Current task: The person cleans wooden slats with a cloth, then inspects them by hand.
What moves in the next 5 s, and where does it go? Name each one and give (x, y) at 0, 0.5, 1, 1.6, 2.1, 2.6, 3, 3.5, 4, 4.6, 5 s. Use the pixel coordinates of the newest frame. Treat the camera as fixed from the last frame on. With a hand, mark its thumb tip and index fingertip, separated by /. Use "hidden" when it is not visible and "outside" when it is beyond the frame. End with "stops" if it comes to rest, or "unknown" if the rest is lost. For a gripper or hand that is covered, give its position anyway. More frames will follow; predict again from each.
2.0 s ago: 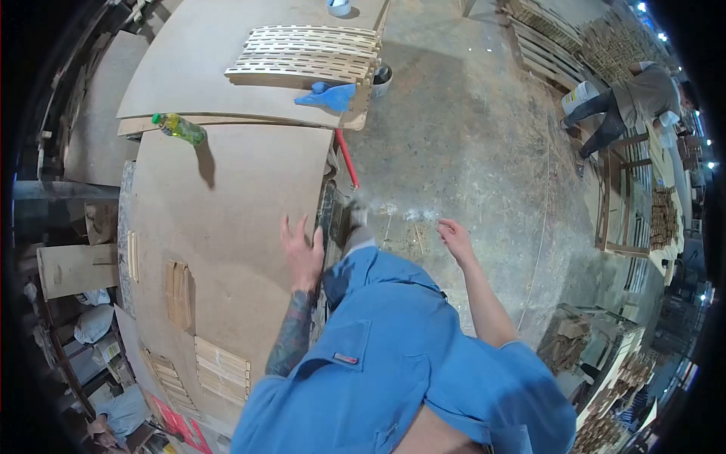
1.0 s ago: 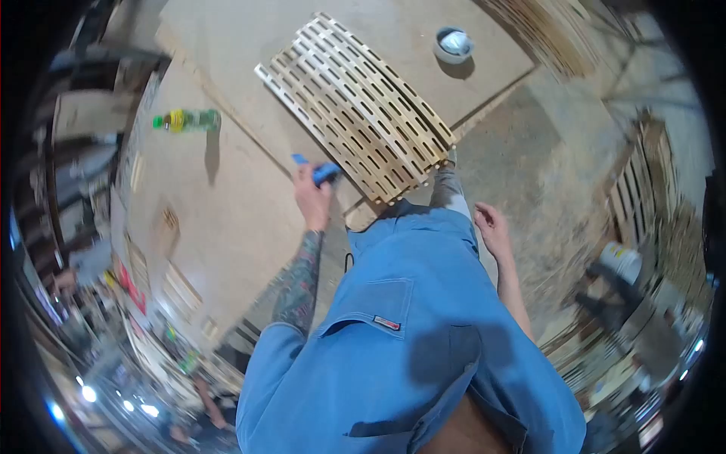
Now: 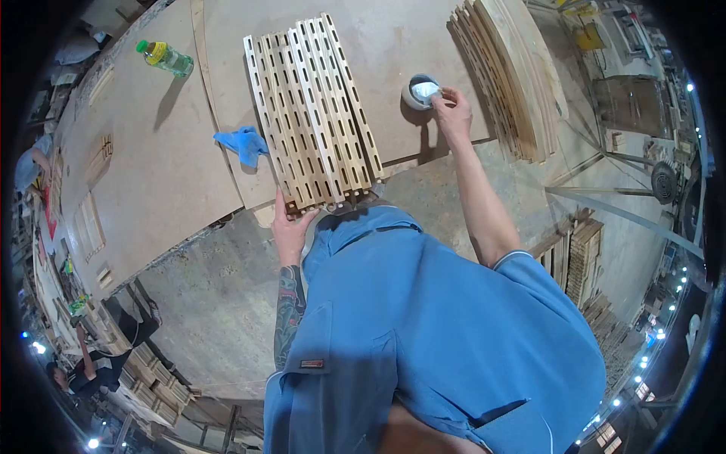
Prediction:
small white crumpled pouch: (425, 91) (417, 83) (307, 131) (285, 134) (261, 139) (302, 116) (282, 69) (275, 131) (304, 191) stops
left hand: (316, 212)/(279, 187) (302, 211)/(259, 180) (330, 145)/(318, 128) (291, 165)/(261, 135) (277, 161)/(262, 146) (248, 191)/(243, 183) (255, 171)/(248, 167) (261, 177)/(249, 169) (303, 211)/(276, 186) stops
right hand: (433, 97)/(442, 89) (432, 79)/(435, 75) (315, 117)/(308, 108) (294, 115)/(281, 114) (265, 135)/(262, 123) (291, 106)/(299, 98) (267, 72)/(287, 56) (269, 127)/(274, 120) (303, 198)/(304, 181) stops

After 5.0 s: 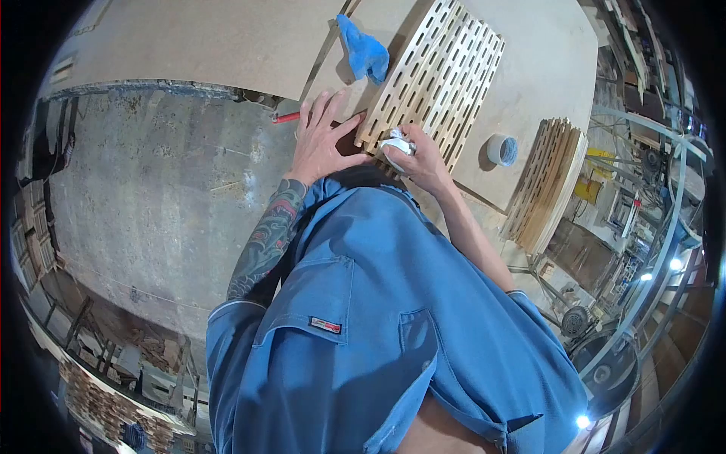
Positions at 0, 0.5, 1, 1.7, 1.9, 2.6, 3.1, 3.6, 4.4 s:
small white crumpled pouch: (397, 146) (398, 139) (408, 130) (411, 114) (420, 109) (421, 90) (430, 80) (439, 65) (448, 46)
right hand: (386, 149)/(396, 137) (390, 136)/(398, 134) (401, 121)/(409, 116) (404, 104)/(410, 102) (415, 98)/(419, 97) (417, 80)/(420, 78) (426, 69)/(426, 72) (436, 54)/(436, 55) (445, 35)/(448, 36)

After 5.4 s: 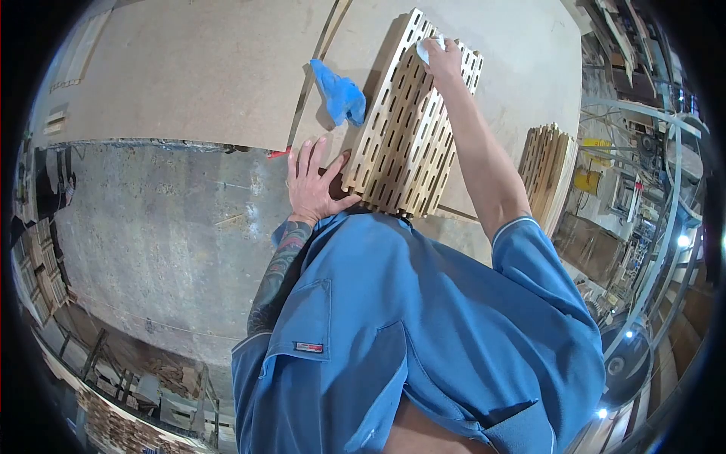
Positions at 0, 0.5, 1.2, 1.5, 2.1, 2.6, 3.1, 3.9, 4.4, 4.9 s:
small white crumpled pouch: (430, 48) (437, 36) (451, 38) (453, 64) (429, 70) (417, 60) (420, 51) (428, 33) (425, 18) (482, 75)
right hand: (425, 38)/(428, 39) (433, 26)/(436, 28) (454, 26)/(452, 26) (460, 50)/(452, 50) (429, 56)/(423, 61) (415, 50)/(414, 55) (417, 42)/(417, 46) (426, 24)/(431, 27) (426, 9)/(431, 14) (492, 63)/(484, 61)

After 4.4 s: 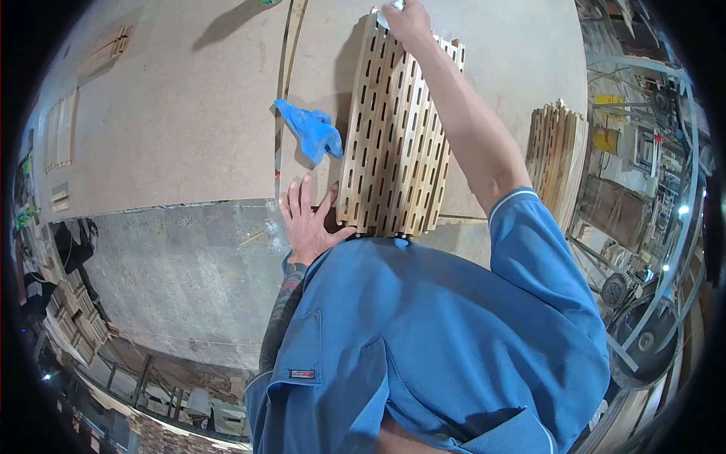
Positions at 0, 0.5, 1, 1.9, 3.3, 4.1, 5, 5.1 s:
blue cloth: (311, 131) (311, 131) (311, 131) (311, 131) (407, 2) (377, 10) (367, 78) (365, 93)
small white crumpled pouch: (389, 15) (458, 79) (474, 179) (496, 167) hidden hidden (492, 169) (492, 169)
left hand: (356, 230)/(334, 188) (354, 228)/(335, 189) (349, 223)/(328, 193) (346, 222)/(330, 203) (357, 235)/(338, 184) stops
right hand: (386, 6)/(395, 8) (467, 62)/(458, 61) (477, 179)/(467, 164) (497, 163)/(506, 156) (411, 14)/outside (392, 25)/(380, 15) (382, 104)/(369, 86) (380, 121)/(366, 99)

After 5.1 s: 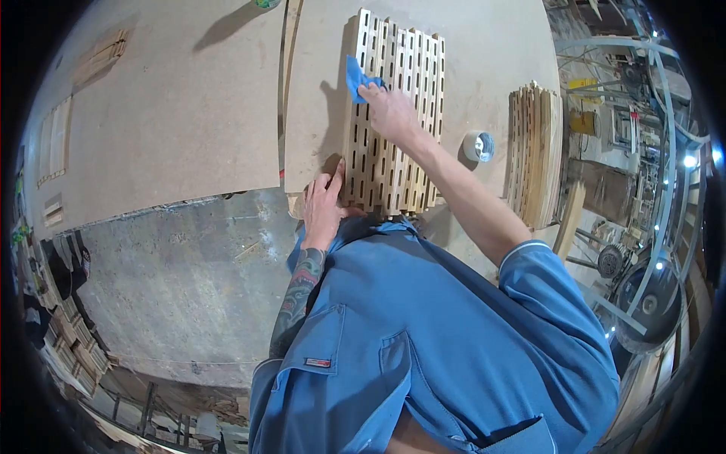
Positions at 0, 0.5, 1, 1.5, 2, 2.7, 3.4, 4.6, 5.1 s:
blue cloth: (361, 82) (354, 159) (391, 178) (386, 148) (382, 14) (362, 102) (311, 92) (316, 93) (316, 93)
small white crumpled pouch: (480, 145) (480, 145) (480, 145) (480, 145) (480, 145) (480, 145) (480, 145) (508, 158) (482, 155)
left hand: (360, 214)/(343, 160) (335, 198)/(334, 169) (366, 220)/(330, 166) (378, 155)/(372, 146) (361, 193)/(347, 170) (358, 205)/(342, 177) (336, 227)/(307, 202) (479, 183)/(472, 165) (487, 167)/(480, 155)
right hand: (376, 105)/(362, 87) (369, 182)/(358, 164) (405, 176)/(393, 162) (393, 141)/(392, 140) (382, 14)/(379, 6) (369, 114)/(359, 107) (321, 107)/(310, 96) (524, 157)/(516, 154) (503, 149)/(500, 138)

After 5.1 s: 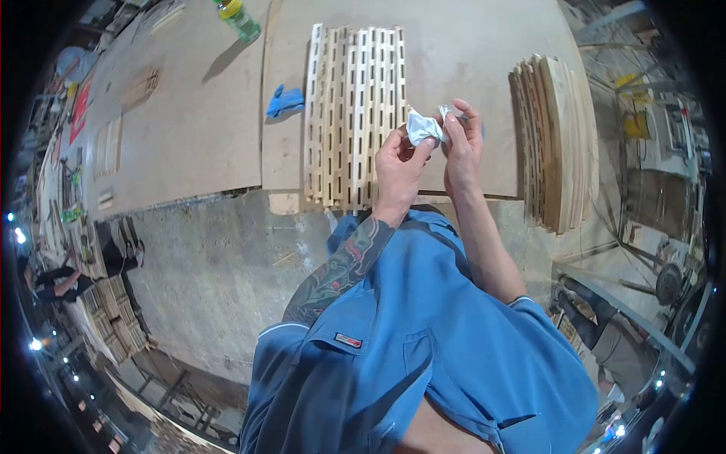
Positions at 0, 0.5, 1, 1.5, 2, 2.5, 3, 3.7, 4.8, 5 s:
small white crumpled pouch: (427, 127) (394, 142) (373, 163) (349, 172) (346, 182) (344, 184) (342, 183) (343, 181) (344, 147) (346, 138)
left hand: (430, 139)/(424, 128) (336, 196)/(314, 179) (339, 211)/(300, 172) stops
right hand: (450, 115)/(450, 105) (399, 118)/(390, 119) (371, 147)/(365, 144) (338, 166)/(342, 162) (333, 180)/(340, 171) (331, 186)/(340, 177) (330, 185)/(338, 179) (330, 184)/(341, 178) (331, 146)/(343, 142) (333, 136)/(343, 131)

